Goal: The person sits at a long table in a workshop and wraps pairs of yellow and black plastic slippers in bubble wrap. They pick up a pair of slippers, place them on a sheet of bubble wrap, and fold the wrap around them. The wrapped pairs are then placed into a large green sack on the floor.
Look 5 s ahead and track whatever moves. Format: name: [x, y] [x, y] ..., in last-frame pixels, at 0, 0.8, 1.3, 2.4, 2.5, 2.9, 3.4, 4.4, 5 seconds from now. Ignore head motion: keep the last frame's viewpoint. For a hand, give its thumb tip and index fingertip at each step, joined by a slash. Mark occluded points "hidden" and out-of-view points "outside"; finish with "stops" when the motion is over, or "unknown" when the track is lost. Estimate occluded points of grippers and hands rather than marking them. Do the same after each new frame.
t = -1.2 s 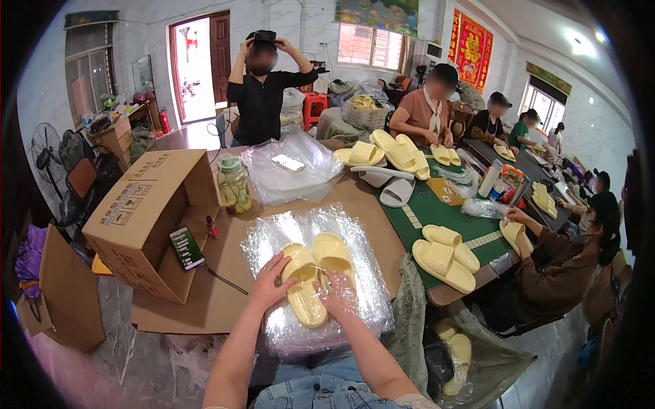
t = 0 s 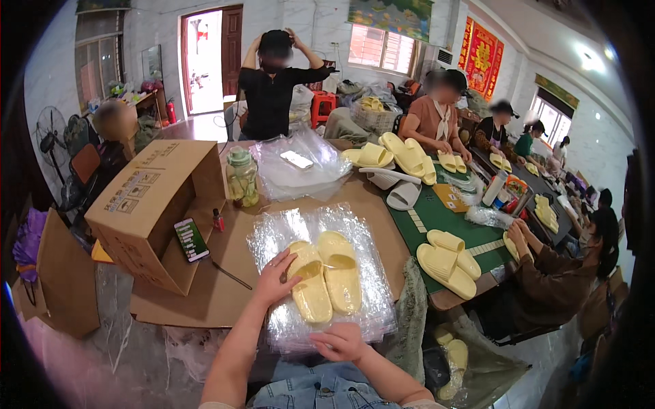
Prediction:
pair of yellow slippers in clear plastic wrap: [324, 276] [321, 274] [349, 301] [451, 344] [451, 339] [447, 330] stops
pair of yellow slippers: [448, 263] [448, 263] [448, 263] [448, 263] [448, 263] [447, 263] [430, 274] [360, 330] [328, 269]
left hand: [300, 280]/[293, 255] [300, 280]/[297, 256] [298, 275]/[293, 258] [291, 275]/[288, 260] [292, 275]/[289, 260] [294, 276]/[290, 261] [306, 293]/[305, 276] [325, 304]/[332, 292] [323, 324]/[336, 309]
right hand: [318, 337]/[314, 333] [318, 268]/[328, 267] [356, 299]/[364, 297] [422, 337]/[426, 338] [416, 334]/[421, 335] [465, 284]/[467, 279] [439, 270]/[443, 269] [363, 328]/[372, 325] [324, 266]/[333, 265]

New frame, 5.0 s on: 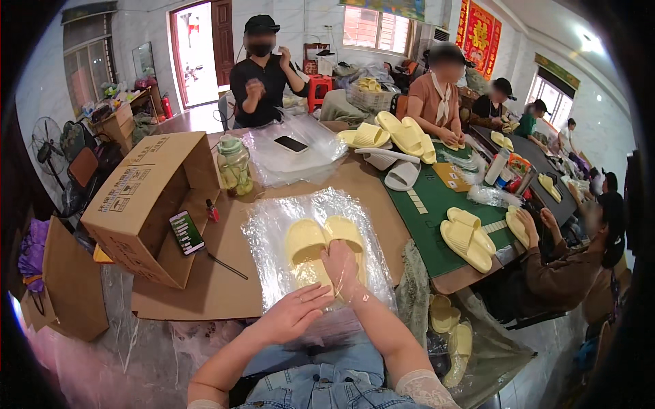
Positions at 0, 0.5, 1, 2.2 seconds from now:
left hand: [319, 313]/[332, 297] [299, 266]/[296, 243] [292, 262]/[288, 243] [291, 263]/[287, 243]
right hand: [322, 252]/[331, 251] [319, 271]/[333, 252] stops

